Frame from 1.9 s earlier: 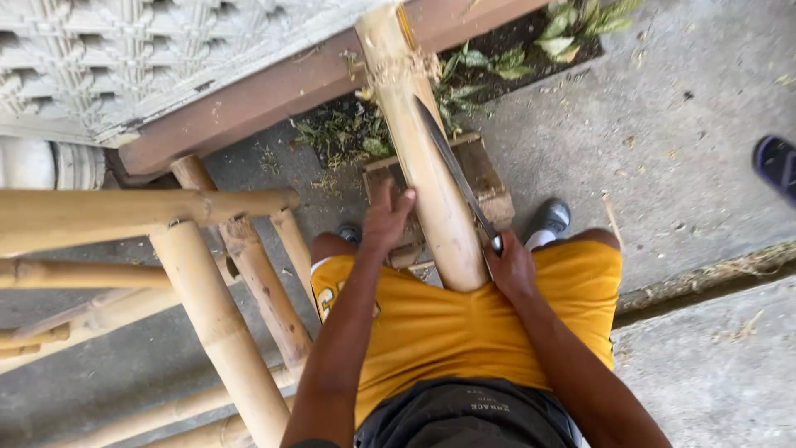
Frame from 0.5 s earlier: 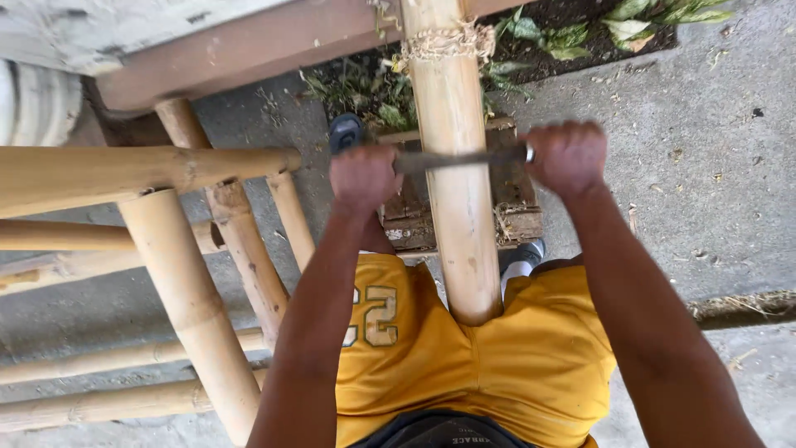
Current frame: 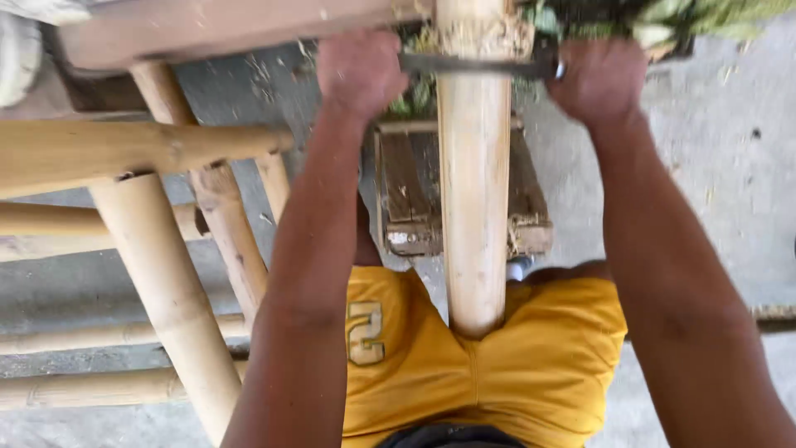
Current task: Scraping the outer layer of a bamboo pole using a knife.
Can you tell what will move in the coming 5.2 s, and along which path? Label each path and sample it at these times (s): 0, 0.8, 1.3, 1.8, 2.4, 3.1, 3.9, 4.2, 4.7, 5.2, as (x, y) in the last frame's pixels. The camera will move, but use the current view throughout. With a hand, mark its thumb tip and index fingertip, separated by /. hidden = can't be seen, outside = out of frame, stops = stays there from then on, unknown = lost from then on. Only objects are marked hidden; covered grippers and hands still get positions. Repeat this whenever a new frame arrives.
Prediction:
long dark-bladed knife: (488, 67) (488, 237) (492, 73) (505, 266) (510, 213) (508, 83) (517, 228) (504, 297) (512, 113) (527, 140)
left hand: (403, 70)/(387, 58) (410, 216)/(397, 225) (397, 58)/(379, 60) (431, 269)/(418, 257) (440, 228)/(417, 222) (447, 105)/(408, 105) (458, 242)/(425, 235) (453, 310)/(423, 301) (453, 134)/(411, 135) (461, 156)/(420, 149)
right hand: (563, 51)/(573, 58) (540, 210)/(559, 230) (557, 62)/(569, 85) (549, 271)/(565, 260) (509, 216)/(526, 212) (493, 93)/(536, 100) (506, 235)/(536, 233) (498, 299)/(522, 292) (501, 119)/(533, 131) (507, 149)/(538, 149)

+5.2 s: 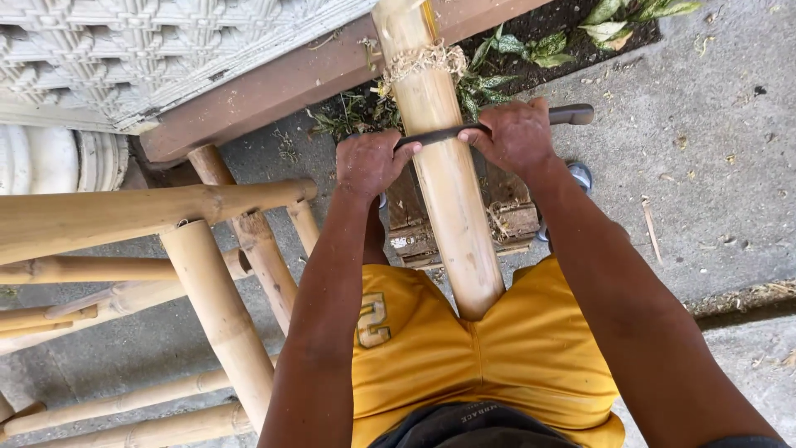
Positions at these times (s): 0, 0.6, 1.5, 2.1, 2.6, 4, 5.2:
long dark-bladed knife: (473, 128) (491, 231) (451, 83) (485, 196) (484, 177) (473, 110) (501, 237)
left hand: (422, 149)/(394, 153) (442, 250)/(415, 252) (401, 114)/(374, 126) (433, 222)/(405, 229) (431, 198)/(401, 202) (421, 131)/(387, 139) (447, 262)/(415, 264)
right hand: (459, 138)/(490, 136) (481, 238)/(505, 236) (436, 97)/(476, 98) (472, 204)/(499, 198) (471, 181)/(499, 180) (459, 121)/(491, 128) (488, 249)/(512, 245)

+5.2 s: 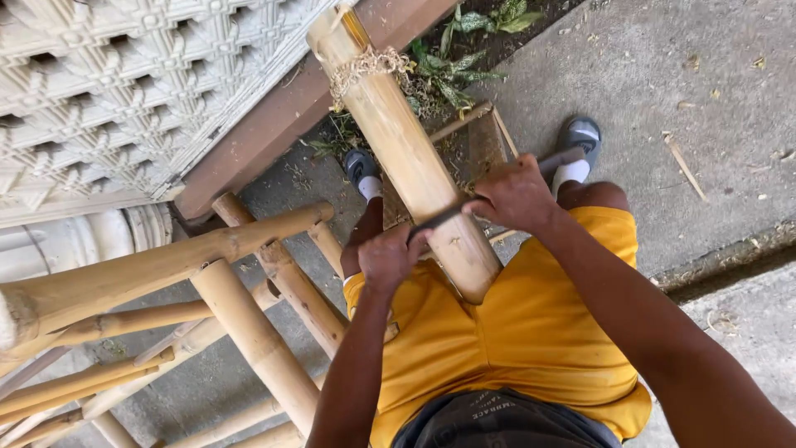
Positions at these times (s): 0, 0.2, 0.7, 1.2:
long dark-bladed knife: (475, 200) (441, 143) (426, 111) (447, 163)
left hand: (429, 235)/(405, 245) (397, 176)/(373, 191) (378, 141)/(355, 152) (407, 195)/(385, 202)
right hand: (462, 214)/(488, 206) (426, 151)/(455, 145) (412, 123)/(438, 117) (439, 176)/(465, 166)

